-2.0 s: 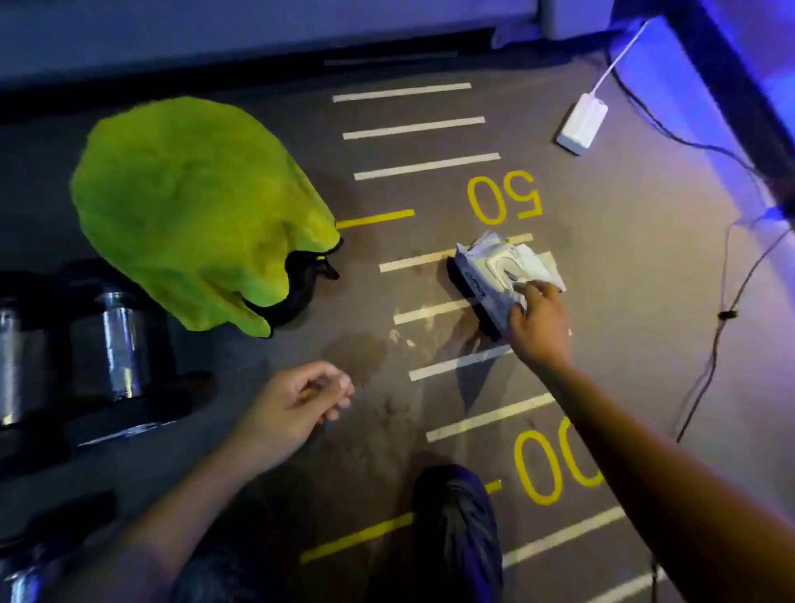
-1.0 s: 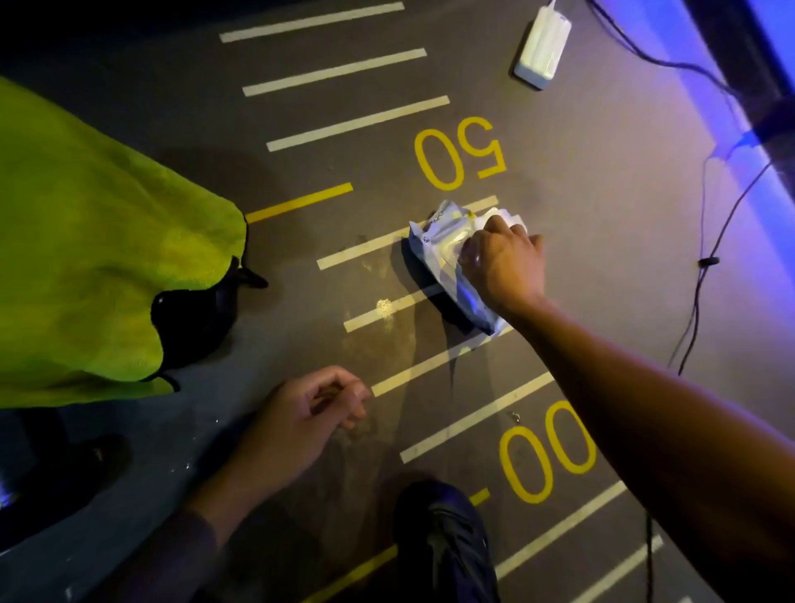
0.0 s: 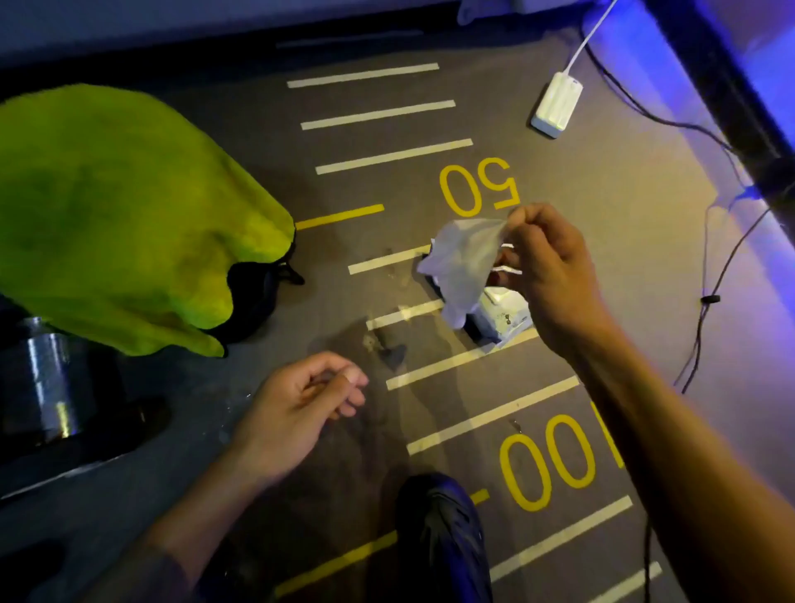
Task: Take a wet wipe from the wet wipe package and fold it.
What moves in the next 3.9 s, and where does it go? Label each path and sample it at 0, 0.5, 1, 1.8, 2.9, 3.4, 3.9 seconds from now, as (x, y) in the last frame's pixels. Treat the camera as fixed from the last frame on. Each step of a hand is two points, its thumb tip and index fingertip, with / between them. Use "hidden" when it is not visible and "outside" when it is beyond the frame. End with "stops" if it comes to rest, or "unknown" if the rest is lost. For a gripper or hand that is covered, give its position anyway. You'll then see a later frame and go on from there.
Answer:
white wet wipe: (462, 264) (306, 452) (229, 567) (223, 535) (226, 585) (223, 553) (225, 540)
left hand: (368, 371)/(368, 381) (301, 455)/(305, 437) (188, 535)/(189, 558) (155, 539)/(142, 495) (195, 564)/(175, 487) (145, 535)/(172, 515) (150, 533)/(176, 523)
right hand: (510, 227)/(505, 236) (322, 376)/(328, 391) (315, 490)/(282, 520) (308, 525)/(299, 499) (212, 572)/(210, 525) (233, 522)/(228, 526) (241, 502)/(237, 506)

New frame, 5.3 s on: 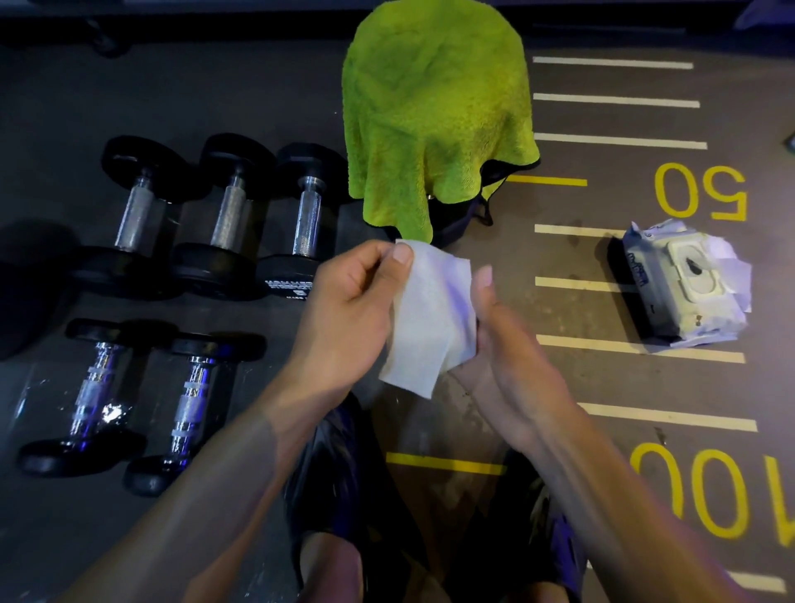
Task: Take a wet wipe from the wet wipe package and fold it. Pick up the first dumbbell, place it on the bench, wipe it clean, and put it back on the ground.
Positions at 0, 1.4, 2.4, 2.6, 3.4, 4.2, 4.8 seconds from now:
white wet wipe: (429, 316) (439, 338) (422, 338) (402, 323) (352, 251) (388, 236) (475, 136)
black dumbbell with chrome handle and white lettering: (307, 220) (307, 220) (307, 220) (307, 220) (307, 220) (309, 237) outside
left hand: (403, 245)/(402, 288) (416, 322)/(415, 322) (411, 328)/(419, 325) (388, 315)/(387, 323) (322, 250)/(334, 245) (318, 189)/(323, 209) outside
right hand: (479, 276)/(421, 290) (479, 324)/(463, 308) (437, 332)/(429, 293) (411, 323)/(393, 310) (360, 233)/(357, 232) (390, 242)/(394, 229) (493, 134)/(487, 133)

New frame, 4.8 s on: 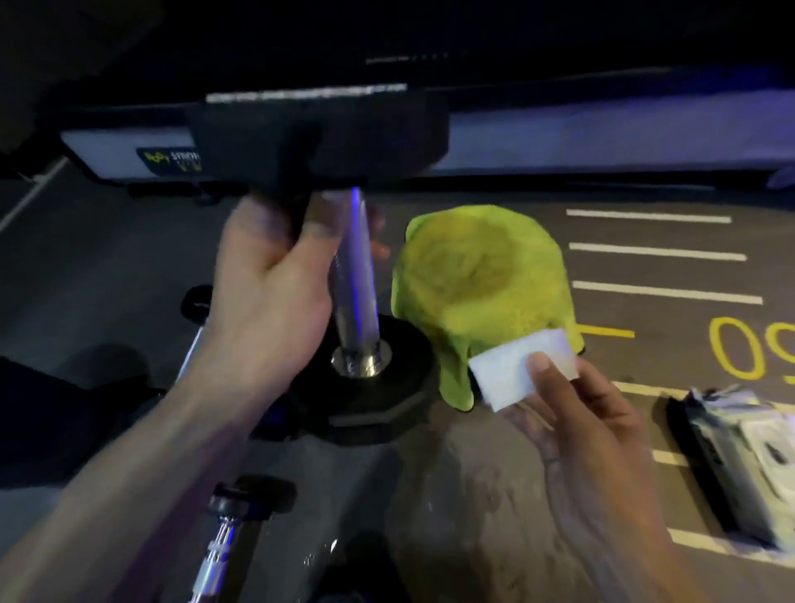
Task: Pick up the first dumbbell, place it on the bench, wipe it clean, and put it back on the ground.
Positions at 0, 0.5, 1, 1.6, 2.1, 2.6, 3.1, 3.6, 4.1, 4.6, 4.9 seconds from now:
white wet wipe: (522, 368) (646, 402) (639, 243) (523, 219) (461, 244) (578, 197) (474, 235) (496, 190) (540, 91) (477, 218) (490, 88)
black dumbbell with chrome handle and white lettering: (353, 274) (510, 198) (508, 155) (504, 104) (496, 122) (496, 127) (493, 115) (492, 93) (493, 104) (500, 97) (489, 104)
left hand: (333, 175)/(351, 195) (512, 122)/(520, 117) (509, 95)/outside outside outside outside outside outside outside outside outside
right hand: (540, 365)/(534, 371) (701, 397)/(648, 385) (656, 239)/(646, 245) (528, 237)/(509, 231) (491, 231)/(476, 230) (592, 184)/(578, 209) (473, 229)/(467, 231) (513, 199)/(487, 192) (570, 83)/(534, 82) (494, 214)/(468, 216) (519, 95)/(480, 90)

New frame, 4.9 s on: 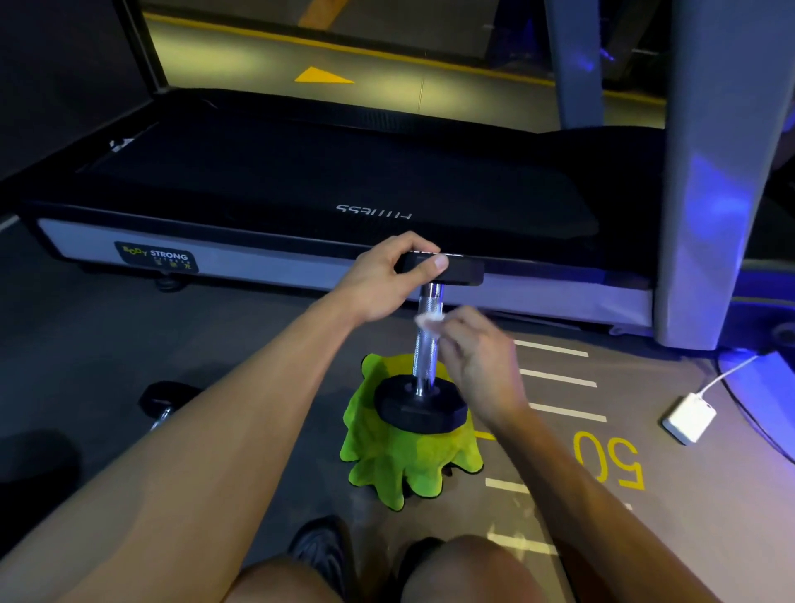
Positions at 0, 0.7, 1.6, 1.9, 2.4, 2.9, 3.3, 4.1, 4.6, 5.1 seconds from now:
white wet wipe: (429, 323) (429, 314) (415, 340) (413, 359) (414, 391) (421, 395) (426, 399) (411, 390) (426, 309) (425, 310)
left hand: (442, 259)/(440, 257) (438, 259)/(436, 257) (443, 256)/(439, 254) (435, 256)/(434, 253) (436, 267)/(434, 260) (449, 278)/(439, 270) (436, 282)/(427, 271) (426, 282)/(432, 270) (429, 278)/(431, 268) (421, 271)/(423, 263)
right hand: (444, 333)/(423, 321) (438, 330)/(425, 311) (431, 346)/(413, 338) (429, 372)/(414, 369) (440, 394)/(419, 400) (442, 395)/(428, 390) (441, 399)/(423, 402) (421, 399)/(406, 397) (445, 329)/(425, 312) (431, 359)/(414, 324)

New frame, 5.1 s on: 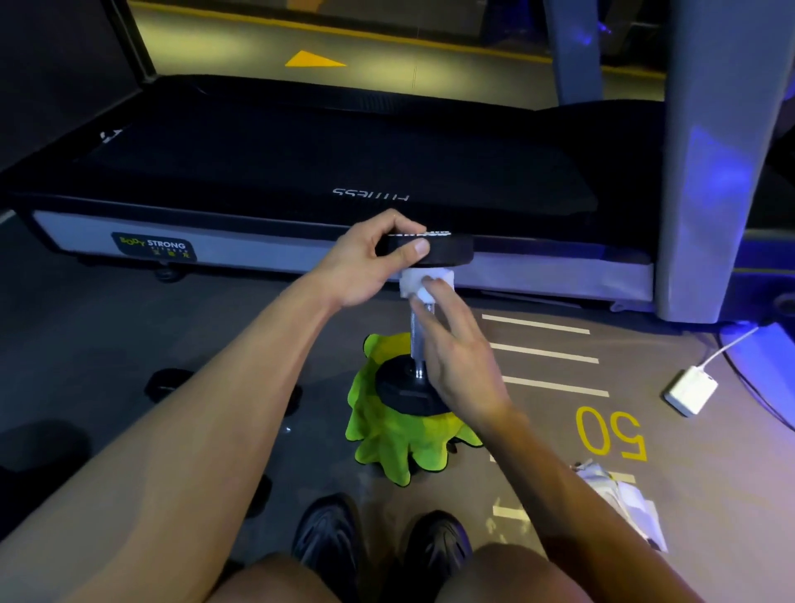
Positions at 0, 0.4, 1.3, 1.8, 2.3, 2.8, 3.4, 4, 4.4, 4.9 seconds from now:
white wet wipe: (425, 283) (427, 298) (413, 365) (423, 369) (461, 347) (421, 378) (418, 307) (415, 331) (414, 296) (418, 345)
left hand: (420, 243)/(422, 236) (428, 244)/(427, 236) (425, 248)/(421, 241) (425, 254)/(424, 244) (431, 249)/(426, 247) (453, 259)/(427, 249) (445, 258)/(425, 250) (433, 258)/(418, 251) (444, 254)/(427, 246) (428, 258)/(410, 255)
right hand: (432, 332)/(415, 298) (427, 334)/(417, 301) (400, 384)/(399, 397) (414, 365)/(405, 390) (461, 354)/(461, 342) (426, 374)/(418, 375) (429, 313)/(427, 314) (428, 336)/(420, 332) (421, 324)/(422, 281) (428, 369)/(409, 350)

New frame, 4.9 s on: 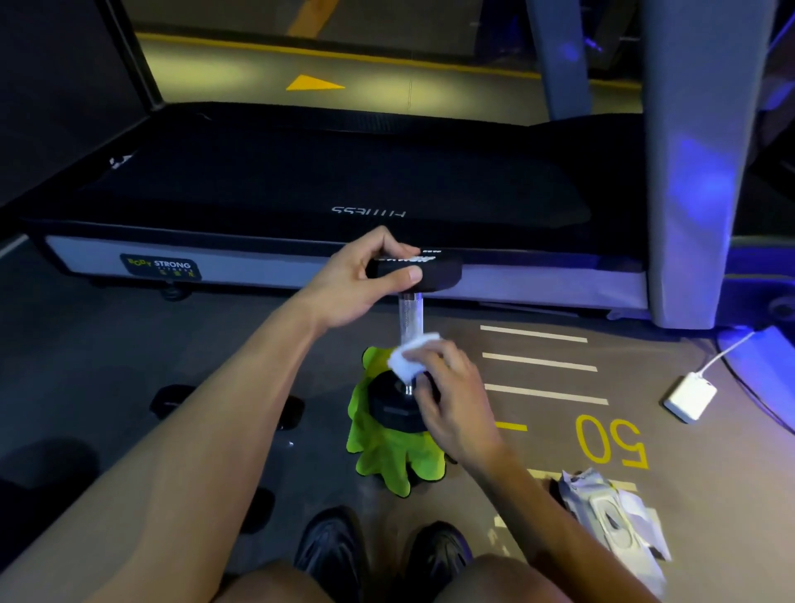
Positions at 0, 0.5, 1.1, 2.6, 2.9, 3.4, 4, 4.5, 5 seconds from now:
white wet wipe: (411, 357) (425, 381) (406, 314) (455, 328) (419, 331) (410, 318) (405, 312) (404, 310) (404, 301)
left hand: (417, 274)/(401, 271) (424, 285)/(412, 274) (412, 277)/(398, 269) (425, 272)/(412, 265) stops
right hand: (421, 380)/(403, 362) (430, 393)/(421, 397) (422, 313)/(421, 312) (466, 322)/(467, 334) (433, 322)/(417, 321) (422, 290)/(404, 303) (396, 282)/(400, 300) (422, 301)/(421, 285) (414, 294)/(400, 300)

